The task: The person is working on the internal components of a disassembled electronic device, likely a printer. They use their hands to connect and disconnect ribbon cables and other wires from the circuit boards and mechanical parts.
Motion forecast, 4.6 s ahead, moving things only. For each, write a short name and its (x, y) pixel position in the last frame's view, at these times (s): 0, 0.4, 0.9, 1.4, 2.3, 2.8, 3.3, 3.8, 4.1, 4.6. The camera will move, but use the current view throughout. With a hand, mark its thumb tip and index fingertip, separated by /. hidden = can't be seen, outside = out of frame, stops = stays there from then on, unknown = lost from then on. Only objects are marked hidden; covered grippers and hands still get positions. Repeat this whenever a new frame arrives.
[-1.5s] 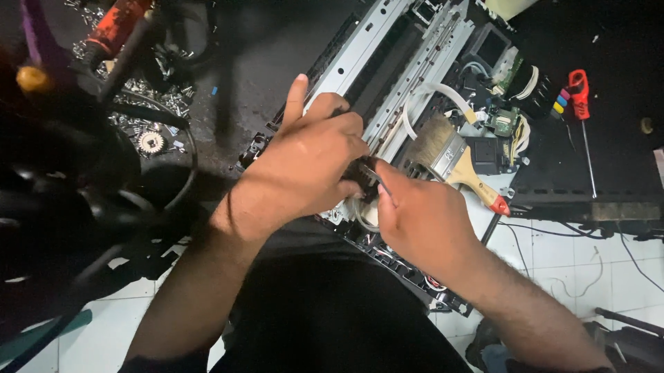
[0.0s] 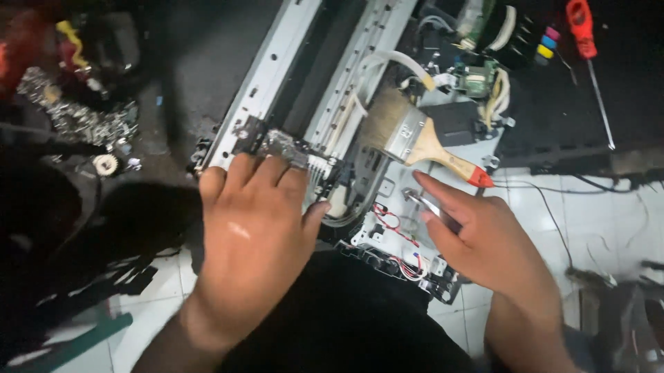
metal tweezers: (434, 210) (457, 204) (445, 213) (473, 226) (488, 225) (371, 178) (358, 170) (352, 160) (348, 159) (355, 161)
left hand: (327, 206)/(298, 191) (323, 203)/(298, 195) (347, 201)/(337, 173) (455, 228)/(427, 223) (373, 214)/(401, 207) (283, 184)/(302, 154) (276, 164)/(291, 178) (274, 156)/(308, 172) (275, 155)/(307, 161) (293, 176)/(309, 157)
right hand: (428, 219)/(415, 172) (445, 215)/(431, 194) (444, 220)/(414, 190) (468, 232)/(451, 198) (472, 232)/(466, 214) (375, 186)/(356, 168) (369, 169)/(344, 167) (363, 153)/(343, 158) (364, 153)/(343, 162) (359, 162)/(343, 164)

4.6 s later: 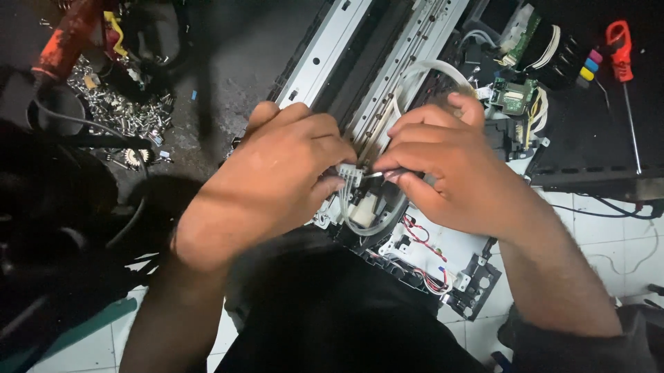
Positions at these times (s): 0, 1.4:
metal tweezers: (392, 173) (460, 207)
clear ink tubes with white connector: (363, 231) (360, 213)
left hand: (332, 184)/(349, 167) (253, 281)/(239, 253)
right hand: (399, 174)/(382, 176) (513, 209)/(519, 193)

